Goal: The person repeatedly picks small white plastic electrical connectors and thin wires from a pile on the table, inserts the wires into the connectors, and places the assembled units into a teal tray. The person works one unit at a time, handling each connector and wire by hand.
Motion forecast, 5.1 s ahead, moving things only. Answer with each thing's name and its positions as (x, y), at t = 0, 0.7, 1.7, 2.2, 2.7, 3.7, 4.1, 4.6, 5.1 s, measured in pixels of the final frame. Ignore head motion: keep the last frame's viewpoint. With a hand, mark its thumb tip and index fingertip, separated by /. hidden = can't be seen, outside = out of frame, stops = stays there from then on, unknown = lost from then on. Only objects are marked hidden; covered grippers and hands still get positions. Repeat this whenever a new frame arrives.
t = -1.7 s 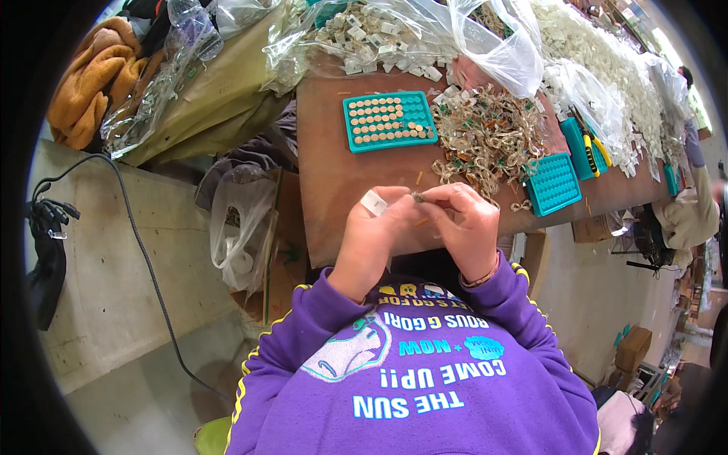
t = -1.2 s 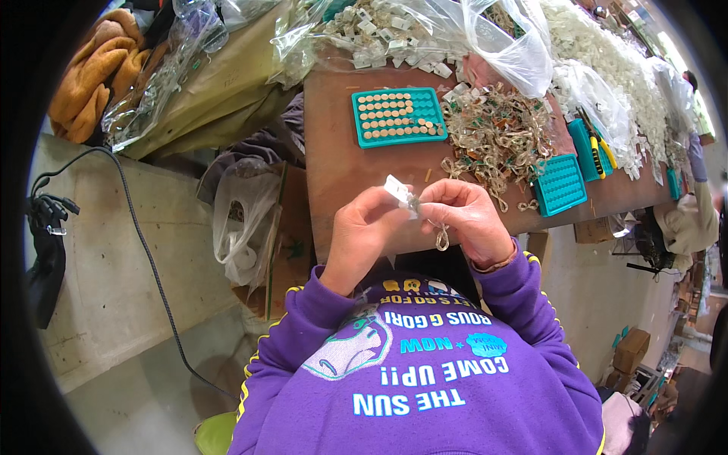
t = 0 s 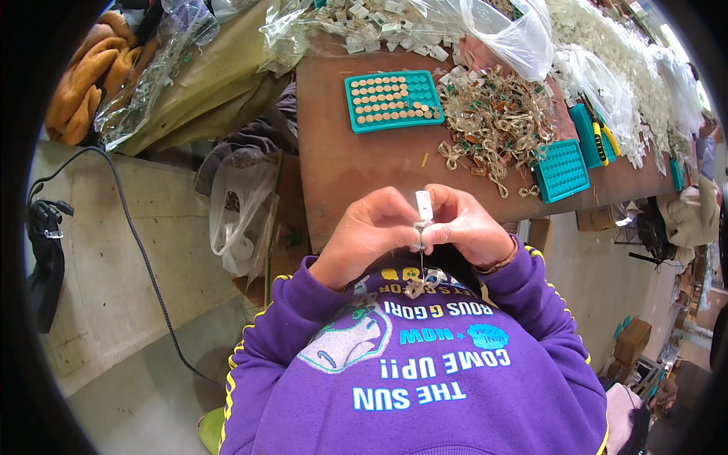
white hinged plastic connector: (424, 213) (396, 176) (417, 191) (408, 186) (409, 185) (421, 197) (403, 182) stops
thin coiled wire with small circuit board: (422, 280) (433, 221) (422, 251) (428, 243) (416, 245) (418, 261) (427, 228) (436, 220) (424, 210)
left hand: (419, 234)/(411, 222) (391, 190)/(393, 183) (409, 199)/(413, 197) (403, 201)/(401, 192) (404, 202)/(402, 196) (410, 211)/(412, 201) (406, 195)/(398, 190) stops
right hand: (422, 236)/(424, 225) (408, 219)/(413, 201) (425, 208)/(418, 209) (420, 215)/(425, 204) (423, 216)/(425, 207) (426, 213)/(427, 215) (428, 206)/(428, 207) (424, 223)/(422, 221) (429, 211)/(429, 209)

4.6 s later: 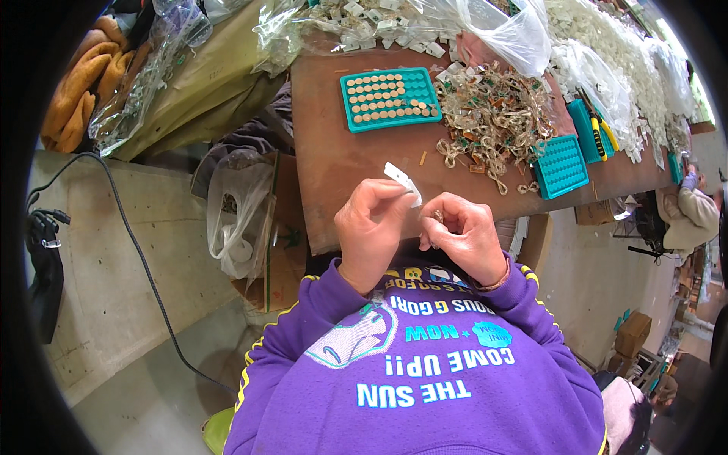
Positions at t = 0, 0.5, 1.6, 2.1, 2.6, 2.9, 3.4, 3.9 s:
white hinged plastic connector: (404, 184) (403, 184) (388, 141) (393, 138) stops
thin coiled wire with small circuit board: (436, 218) (423, 209) (404, 190) (406, 185) (410, 182) stops
small button battery: hidden hidden hidden hidden (420, 123) (399, 139) hidden hidden
left hand: (410, 200)/(398, 193) (405, 199)/(393, 193) (377, 146)/(383, 146) (383, 145)/(387, 141) (384, 144)/(392, 138) (388, 146)/(394, 140) stops
right hand: (423, 222)/(422, 221) (429, 210)/(429, 208) (440, 108)/(439, 105) (447, 106)/(445, 97) (434, 126)/(432, 120) (410, 142)/(408, 134) (436, 106)/(439, 103) (413, 163)/(389, 121)

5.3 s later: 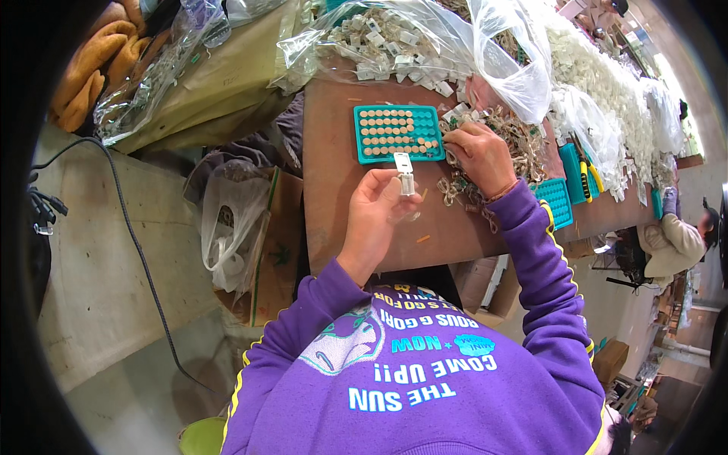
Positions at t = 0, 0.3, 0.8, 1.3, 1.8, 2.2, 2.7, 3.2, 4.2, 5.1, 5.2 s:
white hinged plastic connector: (405, 174) (406, 172) (407, 173) (408, 174) (402, 173) (405, 172) (404, 176) (418, 187) (410, 206) (400, 192) (400, 193)
thin coiled wire with small circuit board: (414, 216) (417, 213) (418, 210) (413, 214) (412, 212) (414, 213) (410, 219) (415, 231) (407, 233) (413, 221) (413, 221)
small button battery: (435, 143) (436, 134) (412, 172) (405, 175) hidden hidden hidden hidden hidden hidden hidden
small button battery: (421, 141) (421, 141) (421, 141) (421, 141) (422, 141) (416, 168) (405, 179) hidden hidden hidden hidden
left hand: (393, 177)/(400, 174) (395, 178)/(401, 173) (399, 179)/(401, 175) (397, 181)/(404, 175) (388, 175)/(397, 172) (394, 178)/(401, 174) (391, 181)/(398, 178) (402, 190)/(413, 183) (396, 202)/(409, 193) (386, 193)/(396, 183) (387, 193)/(395, 183)
right hand: (449, 145)/(450, 141) (443, 143)/(442, 136) (424, 182)/(424, 175) (421, 187)/(414, 174) (431, 146)/(433, 142) (427, 170)/(429, 163) (417, 189)/(414, 178) (420, 182)/(414, 171) (413, 218)/(410, 198) (423, 204)/(424, 176) (429, 200)/(430, 174)

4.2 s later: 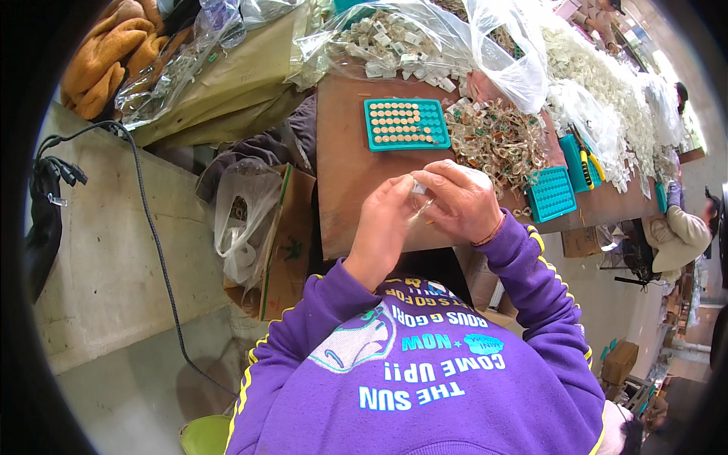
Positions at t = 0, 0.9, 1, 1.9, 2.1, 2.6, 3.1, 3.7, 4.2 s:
white hinged plastic connector: (419, 187) (409, 176) (409, 177) (380, 177) (381, 176) (421, 176) (424, 182) stops
thin coiled wire with small circuit board: (416, 213) (422, 203) (421, 203) (391, 206) (391, 207) (428, 204) (425, 211) stops
left hand: (405, 183)/(418, 176) (396, 176)/(405, 169) (396, 177)/(404, 168) (366, 184)/(372, 167) (369, 182)/(375, 166) (405, 172)/(415, 165) (411, 176)/(422, 169) (415, 177)/(426, 174) (413, 179)/(422, 175)
right hand: (422, 199)/(418, 177) (431, 187)/(431, 160) (436, 184)/(436, 159) (426, 209)/(425, 196) (421, 203)/(422, 192) (443, 165)/(440, 163) (435, 178)/(436, 173) (440, 182)/(440, 177) (439, 184)/(440, 181)

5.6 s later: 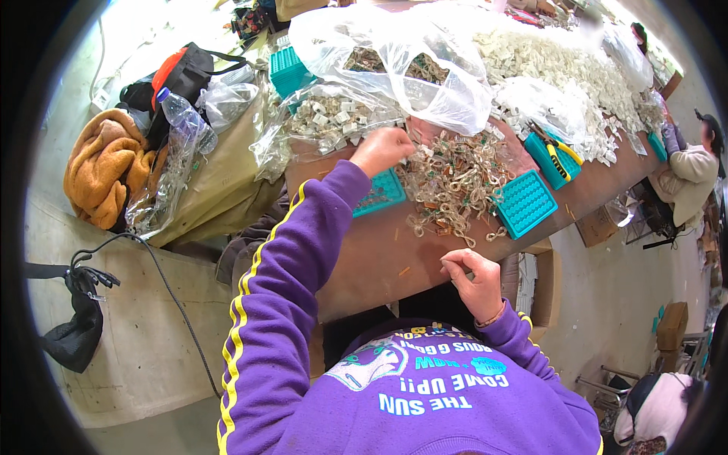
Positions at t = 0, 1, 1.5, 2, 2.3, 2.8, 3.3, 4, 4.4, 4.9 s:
white hinged plastic connector: hidden (377, 176) (363, 243) (375, 263) (375, 268) (373, 249) (382, 247) (392, 257) (378, 249) (381, 254)
white hinged plastic connector: hidden (377, 176) (363, 243) (375, 263) (375, 268) (373, 249) (382, 247) (392, 257) (378, 249) (381, 254)
thin coiled wire with small circuit board: hidden hidden (423, 182) (403, 231) (407, 249) (410, 268) (415, 286) (425, 280) (417, 259) (415, 254)
left hand: (407, 151)/(405, 145) (368, 183)/(372, 173) (359, 242)/(367, 218) (397, 255)/(392, 251) (390, 262)/(387, 252) (378, 258)/(378, 236) (386, 265)/(377, 256) (390, 270)/(383, 264) (379, 258)/(375, 257) (378, 258)/(378, 259)
right hand: (446, 264)/(445, 260) (420, 146)/(413, 141) (431, 173)/(417, 172) (407, 222)/(395, 219) (407, 224)/(394, 213) (399, 244)/(394, 243) (393, 261)/(396, 262) (404, 258)/(396, 269) (398, 270)/(400, 261) (391, 268)/(395, 266)

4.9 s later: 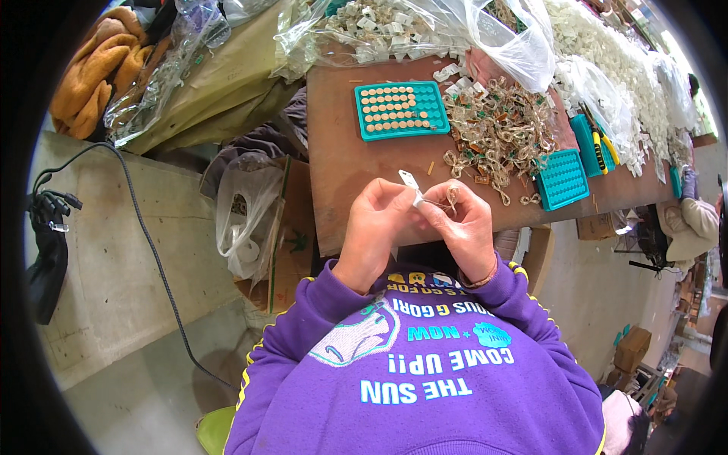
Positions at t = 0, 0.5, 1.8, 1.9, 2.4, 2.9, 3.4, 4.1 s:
white hinged plastic connector: (412, 188) (412, 189) (394, 168) (392, 168) (397, 170) (400, 174) (390, 173) (388, 170)
white hinged plastic connector: (412, 188) (412, 189) (394, 168) (392, 168) (397, 170) (400, 174) (390, 173) (388, 170)
thin coiled wire with small circuit board: (452, 198) (448, 199) (430, 165) (429, 167) (434, 169) (431, 168) (425, 170) (427, 195)
left hand: (408, 192)/(407, 193) (405, 188)/(409, 192) (389, 170)/(388, 174) (390, 171)/(387, 174) (401, 178)/(391, 178) (409, 186)/(394, 183) (392, 180)/(383, 178) (386, 174)/(383, 175)
right hand: (420, 207)/(423, 205) (419, 205)/(422, 202) (429, 211)/(423, 204) (417, 208)/(413, 202) (413, 197)/(413, 196) (418, 192)/(419, 196) (438, 156)/(443, 138) (422, 205)/(425, 201)

